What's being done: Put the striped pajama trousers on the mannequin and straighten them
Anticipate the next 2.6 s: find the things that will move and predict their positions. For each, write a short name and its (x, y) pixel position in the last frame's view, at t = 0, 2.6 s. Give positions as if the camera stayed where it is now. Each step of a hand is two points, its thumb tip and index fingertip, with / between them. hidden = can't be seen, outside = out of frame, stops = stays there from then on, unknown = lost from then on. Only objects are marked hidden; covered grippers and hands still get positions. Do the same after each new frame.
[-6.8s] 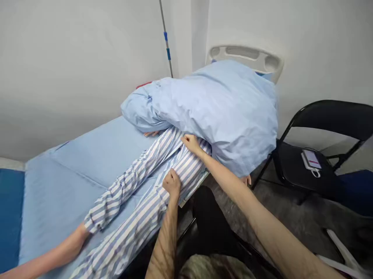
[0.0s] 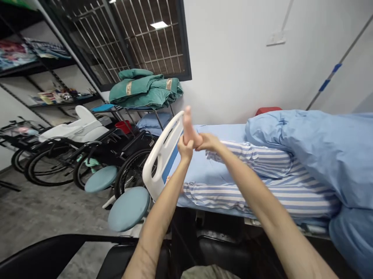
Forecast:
mannequin's right leg in striped pajamas: (239, 153) (230, 164)
left hand: (191, 142)/(188, 135) (184, 200)/(189, 192)
right hand: (196, 152)/(198, 142) (185, 195)/(189, 187)

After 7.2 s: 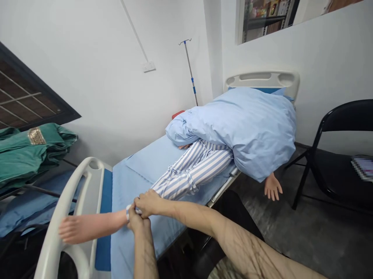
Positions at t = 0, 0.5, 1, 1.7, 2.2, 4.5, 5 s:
mannequin's right leg in striped pajamas: (173, 170) (173, 170) (173, 170) (173, 170) (173, 170) (173, 170) (161, 168)
mannequin's left leg in striped pajamas: (181, 184) (188, 198) (186, 195) (194, 144) (196, 135) (187, 197) (187, 197)
right hand: (138, 216)/(138, 206) (155, 237)/(155, 227) (153, 232)/(152, 222) (152, 133)/(150, 122) (158, 122)/(157, 112) unknown

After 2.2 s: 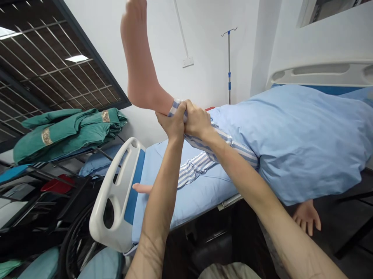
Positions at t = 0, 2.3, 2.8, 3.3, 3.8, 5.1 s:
mannequin's right leg in striped pajamas: (190, 170) (190, 170) (186, 170) (185, 171) (178, 161) (185, 146)
mannequin's left leg in striped pajamas: (217, 136) (199, 192) stops

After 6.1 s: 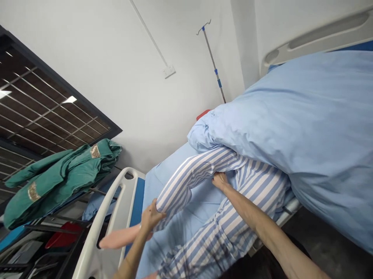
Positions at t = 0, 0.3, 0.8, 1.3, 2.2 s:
mannequin's right leg in striped pajamas: (184, 180) (191, 164) (187, 168) (177, 180) (185, 174)
left hand: (163, 213)/(160, 205) (187, 200)/(180, 196) (176, 200)/(170, 194) (147, 203)/(147, 192) (174, 203)/(168, 195)

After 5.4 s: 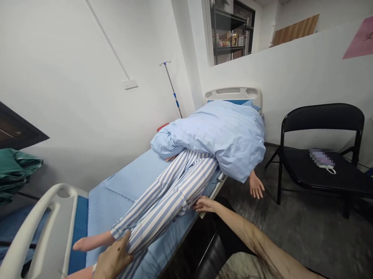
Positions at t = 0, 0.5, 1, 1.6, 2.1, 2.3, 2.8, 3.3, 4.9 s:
mannequin's left leg in striped pajamas: (166, 213) (169, 196) (187, 167) (186, 167) (179, 189) (175, 196) (179, 190) (187, 168) (181, 199)
right hand: (198, 205)/(198, 201) (197, 187)/(196, 184) (205, 164)/(201, 163) (207, 160)/(202, 160) (203, 178)/(200, 175) (199, 189)/(197, 186) (202, 181)/(199, 178) (208, 158)/(202, 159) (199, 191)/(197, 187)

